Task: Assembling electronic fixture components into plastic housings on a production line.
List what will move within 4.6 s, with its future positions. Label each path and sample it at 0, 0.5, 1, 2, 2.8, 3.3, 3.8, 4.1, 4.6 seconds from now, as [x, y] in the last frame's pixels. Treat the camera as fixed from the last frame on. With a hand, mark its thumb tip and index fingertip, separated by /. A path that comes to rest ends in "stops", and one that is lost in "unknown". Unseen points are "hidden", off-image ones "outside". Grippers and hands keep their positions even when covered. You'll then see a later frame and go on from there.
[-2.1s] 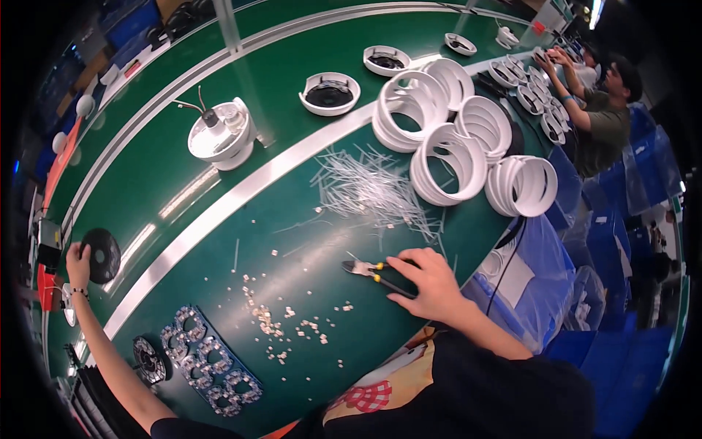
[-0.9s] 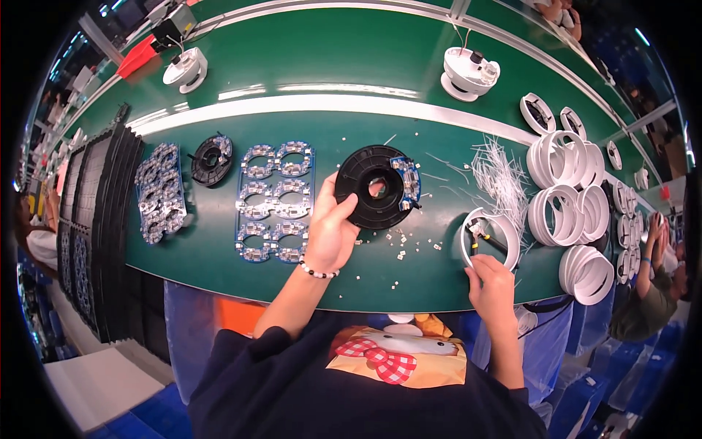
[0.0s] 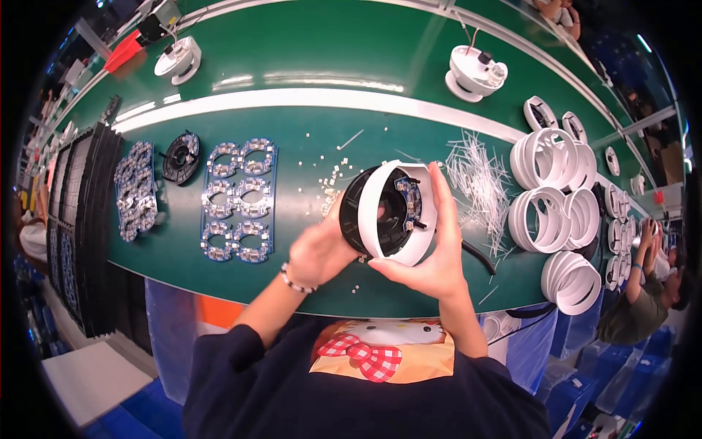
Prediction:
black round base with circuit board: [380, 212] [393, 217] [384, 209] [397, 130] [470, 198] [458, 210] [450, 214] [446, 216] [454, 211]
white plastic housing ring: [397, 214] [383, 221] [374, 210] [401, 132] [458, 184] [451, 192] [444, 198] [442, 201] [455, 198]
left hand: [327, 208]/[367, 182] [335, 182]/[381, 180] [329, 180]/[378, 174] [368, 104]/[393, 118] [404, 141]/[438, 168] [393, 165]/[428, 179] [402, 166]/[426, 177] [404, 174]/[422, 181] [415, 158]/[422, 166]
right hand: [374, 259]/[438, 166] [371, 269]/[401, 171] [360, 256]/[395, 160] [449, 227]/[478, 190] [452, 211]/[484, 176] [438, 215]/[469, 174] [439, 213]/[439, 183] [439, 214]/[444, 183] [449, 212]/[469, 184]

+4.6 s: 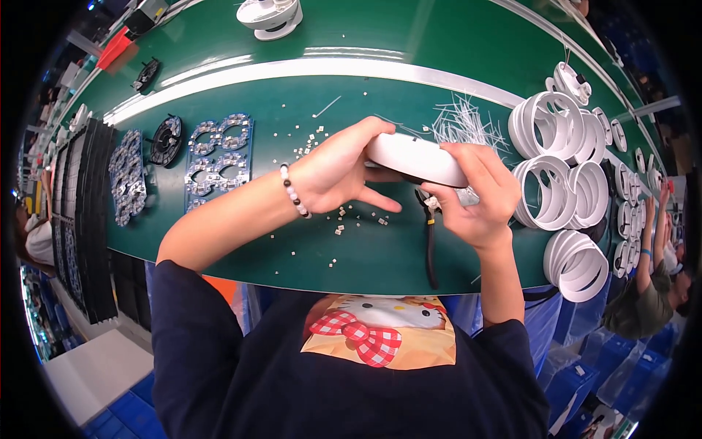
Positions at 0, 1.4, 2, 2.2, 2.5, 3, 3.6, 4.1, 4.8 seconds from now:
black round base with circuit board: [411, 173] [437, 31] [462, 11] stops
white plastic housing ring: [418, 159] [438, 27] outside stops
black and yellow wire cutters: [434, 217] [434, 217] [452, 213] [484, 115] outside outside outside outside [416, 223]
black round base with circuit board: [146, 75] [146, 75] [146, 75] [146, 75] [146, 75] [146, 75] [146, 75] [146, 75] [242, 37]
left hand: [387, 121]/[400, 131] [432, 55]/[445, 49] [395, 65]/[422, 48] [342, 23]/outside outside outside outside [374, 40]/[383, 35] [238, 41]/[233, 20]
right hand: [426, 180]/[446, 147] [423, 273]/[464, 221] [468, 241]/[476, 206] [501, 151]/[516, 110] outside outside outside outside [402, 252]/[428, 223]

